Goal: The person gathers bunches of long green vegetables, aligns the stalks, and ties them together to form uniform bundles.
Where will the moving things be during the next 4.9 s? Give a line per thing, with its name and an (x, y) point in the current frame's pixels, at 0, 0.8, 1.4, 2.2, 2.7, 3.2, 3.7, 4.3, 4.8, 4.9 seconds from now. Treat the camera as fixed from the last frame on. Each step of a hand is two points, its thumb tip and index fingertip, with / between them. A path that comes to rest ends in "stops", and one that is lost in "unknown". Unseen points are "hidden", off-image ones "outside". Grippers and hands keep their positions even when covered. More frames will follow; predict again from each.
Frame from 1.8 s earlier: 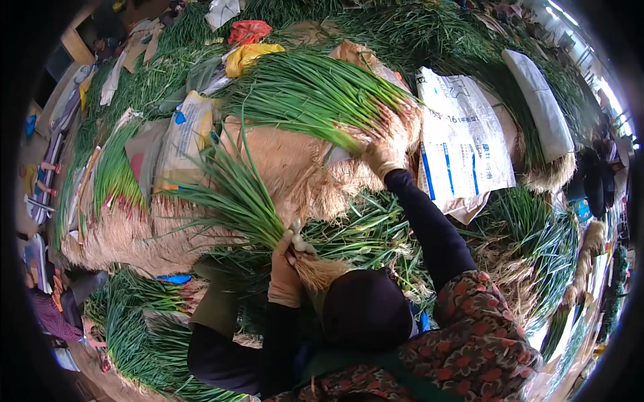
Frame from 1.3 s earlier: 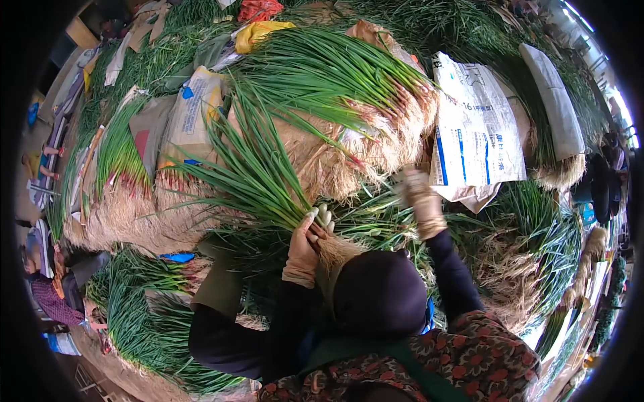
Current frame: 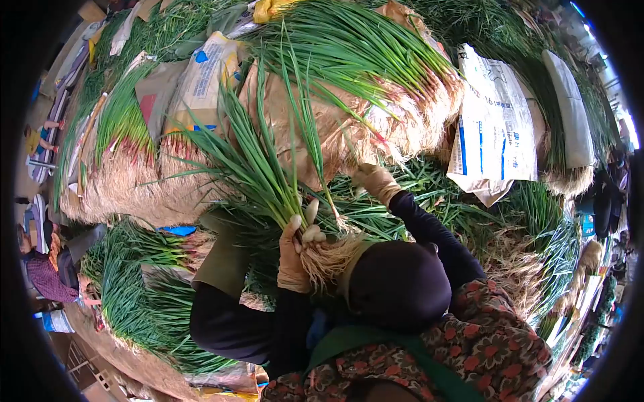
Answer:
large bunch of green garlic stalks: (271, 192) (268, 174) (292, 170) (288, 160) (298, 160) (289, 170) (294, 163) (289, 169) (282, 167) (289, 159)
single green garlic stalk: (337, 104) (337, 104) (316, 149) hidden hidden hidden hidden hidden hidden hidden
single green garlic stalk: hidden (366, 95) (366, 95) (366, 93) (329, 134) (315, 147) hidden hidden hidden hidden
left hand: (298, 219)/(307, 220) (295, 198)/(310, 190) (322, 194)/(335, 193) (311, 186)/(325, 184) (333, 186)/(346, 182) (328, 196)/(337, 199) (327, 191)/(330, 203) (316, 198)/(330, 202) (304, 203)/(325, 191) (309, 195)/(331, 181)
right hand: (353, 173)/(352, 173) (368, 180)/(363, 177) (342, 168)/(335, 169) (399, 127)/(396, 127) (366, 170)/(364, 171) (321, 184)/(320, 175) (333, 184)/(331, 180) (369, 196)/(364, 188) (381, 143)/(379, 138) (389, 97)/(390, 94)

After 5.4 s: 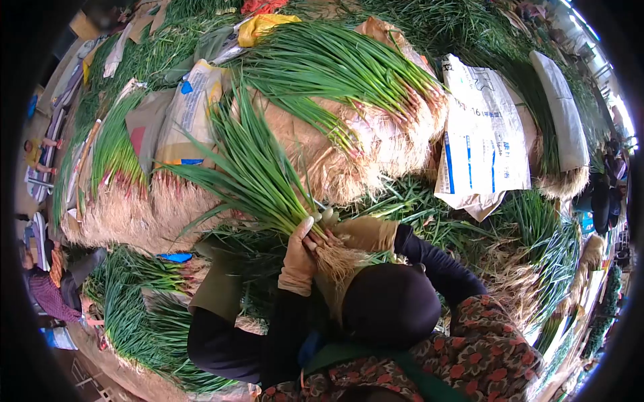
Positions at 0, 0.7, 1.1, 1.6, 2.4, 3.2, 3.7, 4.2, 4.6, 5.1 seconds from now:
large bunch of green garlic stalks: (274, 191) (266, 200) (269, 195) (272, 202) (273, 194) (262, 194) (244, 203) (258, 197) (265, 199) (260, 198)
small handful of green garlic stalks: (322, 121) (322, 121) (322, 121) (322, 121) (322, 121) (306, 101) (340, 141) hidden hidden hidden
left hand: (307, 222)/(319, 218) (290, 232)/(303, 229) (300, 225)/(312, 220) (297, 235)/(311, 233) (300, 226)/(315, 222) (283, 229)/(301, 225) (259, 241)/(281, 231) (286, 222)/(301, 217) (299, 224)/(310, 224) (282, 226)/(299, 219)
right hand: (340, 235)/(334, 227) (352, 164)/(356, 162) (335, 227)/(330, 230) (320, 217)/(319, 213) (347, 223)/(340, 217) (338, 134)/(339, 122) (385, 176)/(370, 173) (356, 188)/(351, 181) (304, 208)/(301, 198) (342, 207)/(342, 201)

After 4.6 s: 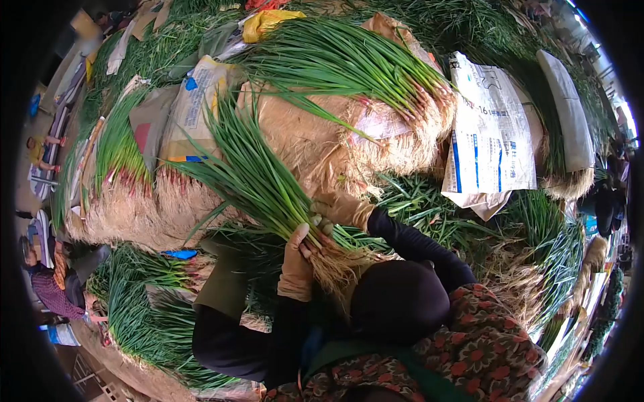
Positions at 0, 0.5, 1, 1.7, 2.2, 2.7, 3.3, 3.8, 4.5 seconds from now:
large bunch of green garlic stalks: (273, 197) (267, 197) (280, 187) (273, 190) (281, 186) (278, 189) (283, 185) (277, 191) (286, 196)
single green garlic stalk: hidden hidden hidden hidden hidden hidden hidden (338, 130) (317, 171)
left hand: (306, 223)/(318, 223) (290, 225)/(306, 218) (307, 215)/(323, 210) (296, 222)/(312, 217) (315, 214)/(330, 211) (298, 217)/(317, 207) (309, 213)/(326, 206) (304, 217)/(324, 209) (312, 228)/(327, 227)
right hand: (312, 206)/(308, 196) (349, 205)/(350, 199) (362, 216)/(346, 203) (402, 120)/(405, 120) (336, 191)/(331, 190) (392, 149)/(386, 143) (345, 201)/(342, 189) (364, 186)/(362, 179) (345, 204)/(345, 205)

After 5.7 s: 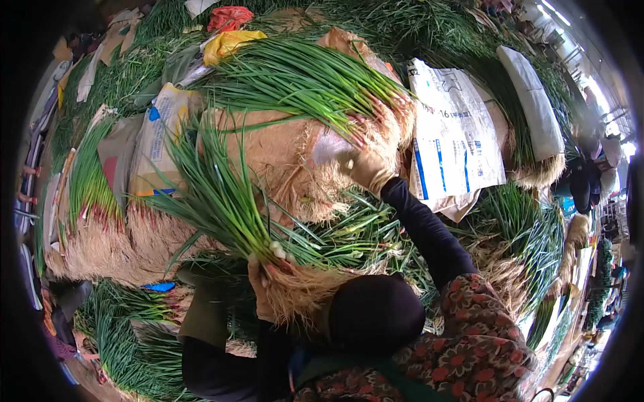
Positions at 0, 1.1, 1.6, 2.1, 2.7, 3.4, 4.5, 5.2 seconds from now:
large bunch of green garlic stalks: (238, 223) (253, 213) (262, 212) (270, 218) (244, 210) (250, 212) stops
left hand: (253, 253)/(271, 236) (284, 239)/(299, 240) (296, 239)/(312, 229) (293, 243)/(309, 230) (261, 247)/(281, 236) (271, 245)/(291, 234) (266, 248)/(284, 233) (271, 247)/(294, 242)
right hand: (339, 166)/(342, 160) (282, 219)/(282, 210) (309, 245)/(307, 235) (271, 244)/(270, 233) (326, 180)/(334, 180) (294, 188)/(296, 186) (340, 156)/(347, 153) (282, 215)/(281, 216)

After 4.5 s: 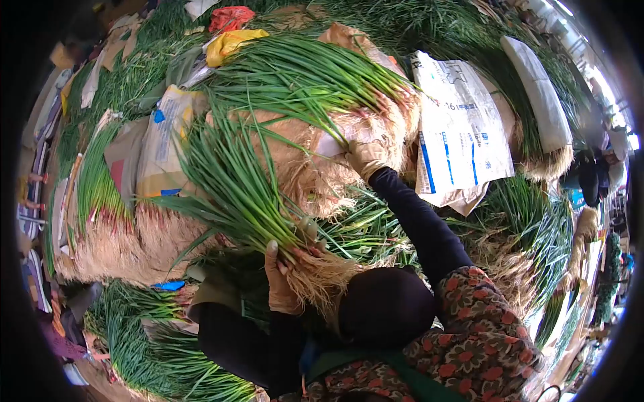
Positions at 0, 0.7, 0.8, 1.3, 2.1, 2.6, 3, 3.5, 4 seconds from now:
large bunch of green garlic stalks: (253, 213) (257, 212) (253, 214) (248, 218) (274, 211) (253, 223) (225, 229) (231, 223) (248, 226)
single green garlic stalk: hidden hidden hidden hidden hidden hidden hidden (289, 121) (276, 191)
left hand: (271, 245)/(289, 229) (277, 244)/(300, 238) (273, 245)/(298, 239) (269, 248)/(289, 238) (282, 250)/(311, 245) (281, 251)/(295, 247) (244, 267)/(265, 240) (251, 258)/(274, 239) (272, 250)/(290, 244)
right hand: (345, 152)/(352, 148) (287, 212)/(287, 213) (293, 208)/(295, 204) (313, 166)/(320, 161) (537, 238)/(545, 239) (283, 222)/(284, 220) (323, 212)/(318, 209) (324, 157)/(324, 146) (320, 266)/(309, 255)

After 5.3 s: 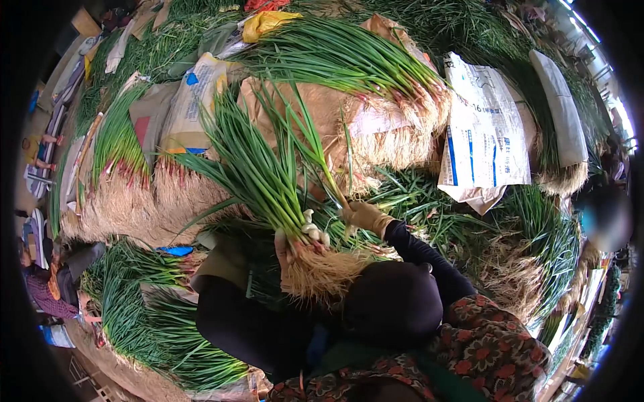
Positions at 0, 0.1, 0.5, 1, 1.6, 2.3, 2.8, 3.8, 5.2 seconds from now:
large bunch of green garlic stalks: (273, 197) (273, 195) (283, 190) (274, 193) (213, 199) (121, 395) (197, 366) (180, 332) (180, 332)
left hand: (286, 229)/(312, 217) (286, 229)/(315, 222) (296, 220)/(318, 214) (290, 222)/(321, 213) (294, 161)/(320, 152) (135, 345)/(135, 332) (225, 340)/(219, 335) (254, 218)/(253, 205) (309, 212)/(317, 202)
right hand: (339, 213)/(343, 214) (338, 219)/(339, 220) (331, 197)/(328, 197) (353, 200)/(347, 194) (347, 190)/(336, 138) (347, 208)/(350, 208) (345, 321)/(337, 313) (370, 105)/(379, 97) (409, 176)/(399, 173)

